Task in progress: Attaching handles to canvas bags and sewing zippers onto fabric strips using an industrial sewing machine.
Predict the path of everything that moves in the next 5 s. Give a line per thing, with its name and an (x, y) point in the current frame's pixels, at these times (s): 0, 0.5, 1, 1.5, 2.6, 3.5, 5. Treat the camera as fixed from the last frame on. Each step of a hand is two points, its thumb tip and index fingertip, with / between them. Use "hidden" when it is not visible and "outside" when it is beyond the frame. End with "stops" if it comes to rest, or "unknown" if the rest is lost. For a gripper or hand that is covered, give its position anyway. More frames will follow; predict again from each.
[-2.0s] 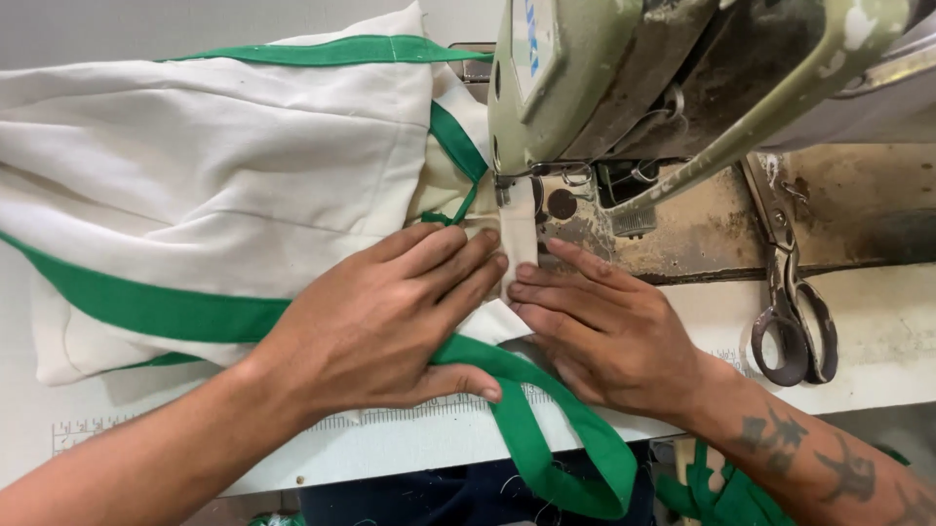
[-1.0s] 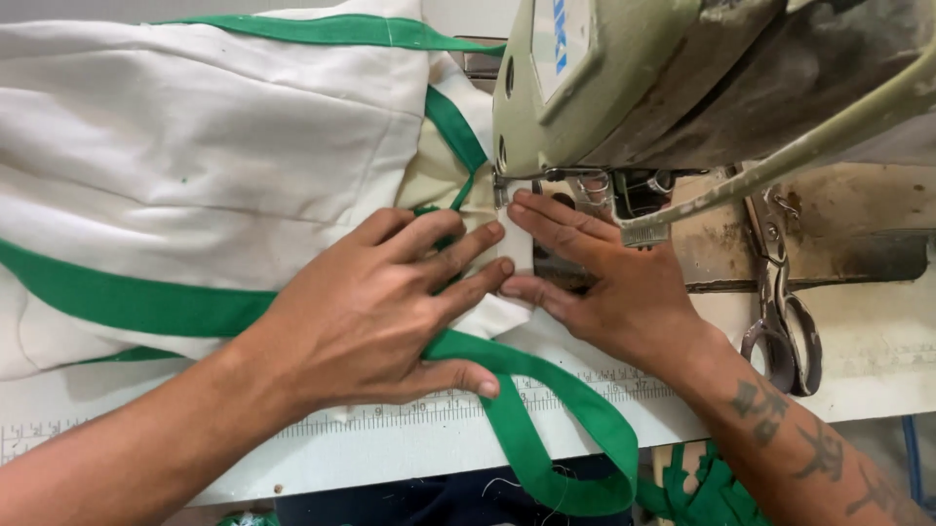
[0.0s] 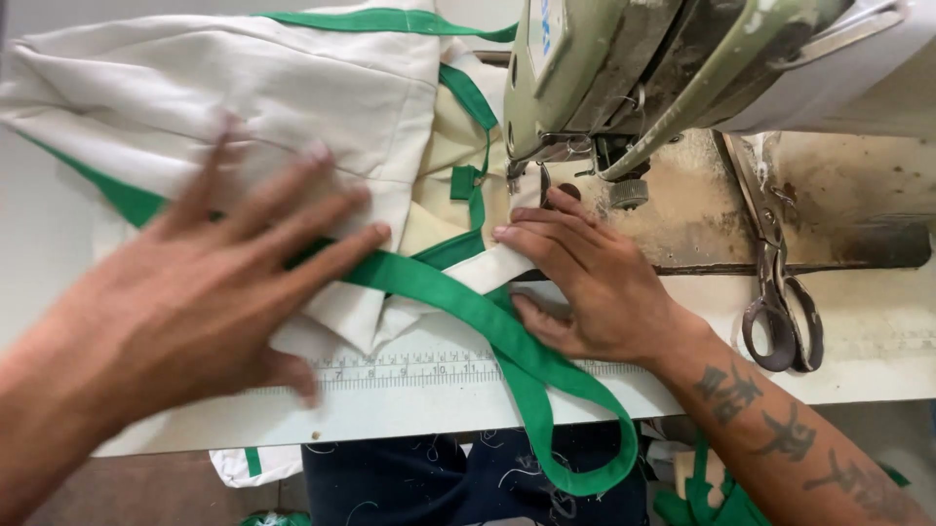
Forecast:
white canvas tote bag with green handles: (278, 168) (237, 162) (327, 253) (328, 245) (327, 220) (295, 234) (345, 277)
left hand: (312, 425)/(386, 226) (137, 302)/(448, 354) (463, 283)/(528, 247) (502, 308)/(522, 245) (505, 323)/(517, 238) (442, 362)/(430, 361) (500, 311)/(518, 229)
right hand: (510, 294)/(497, 234) (539, 282)/(511, 263) (546, 319)/(524, 291) (546, 319)/(523, 290) (525, 272)/(523, 224) (558, 394)/(564, 350) (563, 333)/(517, 286)

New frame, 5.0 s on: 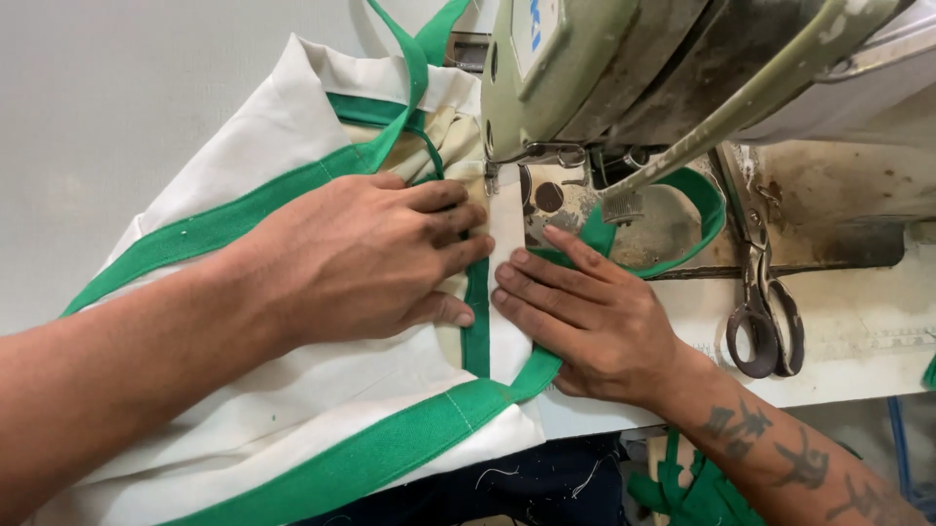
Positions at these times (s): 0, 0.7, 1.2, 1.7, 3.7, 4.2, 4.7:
white canvas tote bag with green handles: (300, 292) (293, 281) (305, 265) (304, 262) (283, 233) (221, 266) (146, 391)
left hand: (477, 324)/(496, 231) (489, 207)/(473, 129) (488, 181)/(470, 153) (485, 180)/(469, 118) (524, 248)/(486, 106) (474, 305)/(448, 153) (413, 400)/(371, 255)
right hand: (547, 353)/(495, 297) (546, 343)/(497, 298) (541, 338)/(510, 281) (544, 325)/(506, 275) unknown

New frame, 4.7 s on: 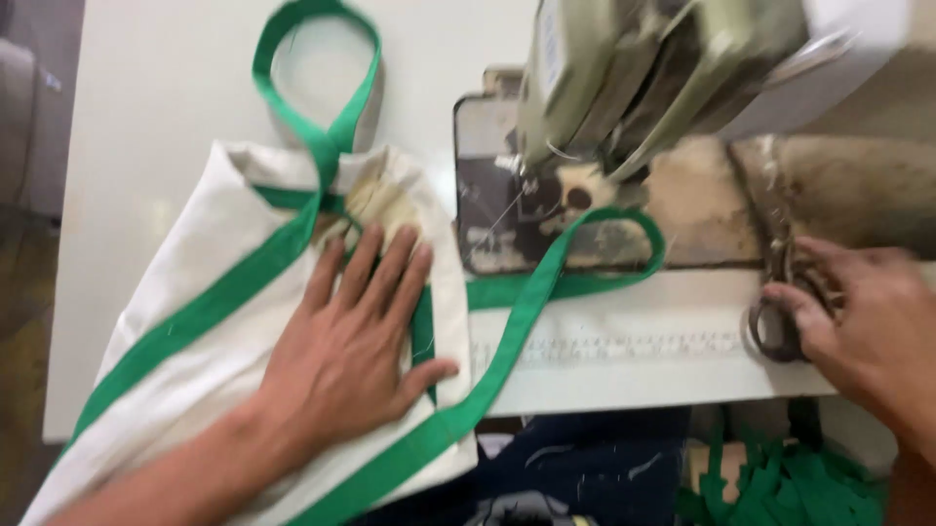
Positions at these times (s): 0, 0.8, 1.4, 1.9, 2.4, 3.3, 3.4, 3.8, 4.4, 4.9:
white canvas tote bag with green handles: (263, 343) (269, 382) (246, 383) (264, 425) (248, 430) hidden hidden (146, 412) (198, 357) (237, 352)
large metal scissors: (780, 256) (710, 370) (650, 468) (709, 369) (776, 257) (812, 288) stops
left hand: (459, 368)/(427, 246) (400, 291)/(411, 269) (393, 449)/(400, 429) (339, 329)/(283, 216) (328, 324)/(320, 287) unknown

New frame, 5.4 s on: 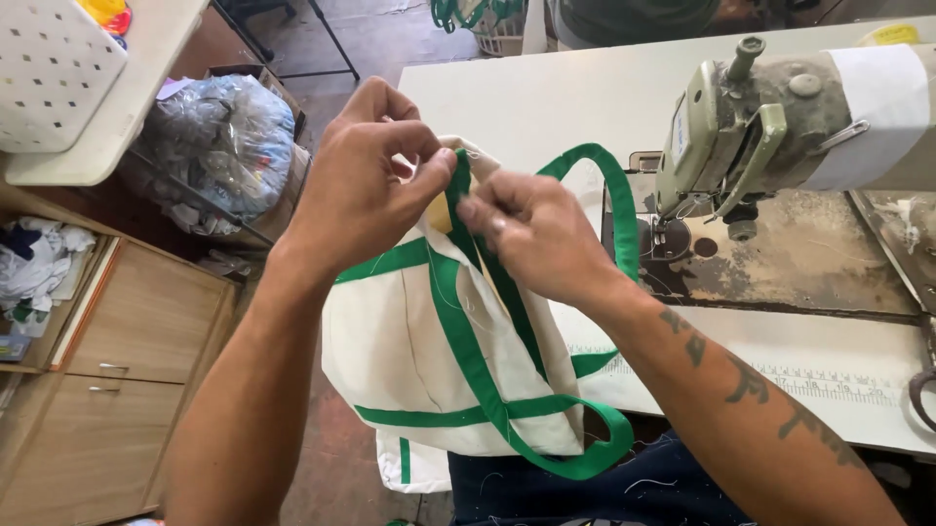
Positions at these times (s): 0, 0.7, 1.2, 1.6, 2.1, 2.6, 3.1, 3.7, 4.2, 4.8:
white canvas tote bag with green handles: (439, 314) (477, 316) (472, 314) (442, 300) (397, 324) (365, 322) (362, 328) (202, 512) outside (433, 521)
left hand: (452, 151)/(436, 175) (470, 150)/(460, 155) (458, 187)/(468, 182) (422, 291)/(429, 255) (406, 313)/(402, 263) (422, 318)/(408, 261) (394, 281)/(376, 240) outside outside outside
right hand: (464, 209)/(480, 235) (570, 430)/(573, 438) (581, 472)/(611, 385) (513, 445)/(520, 450) (634, 367)/(685, 309) (547, 258)/(543, 204) (568, 228)/(570, 214) (516, 274)/(504, 252) (491, 310)/(481, 294) (430, 487)/(410, 509)

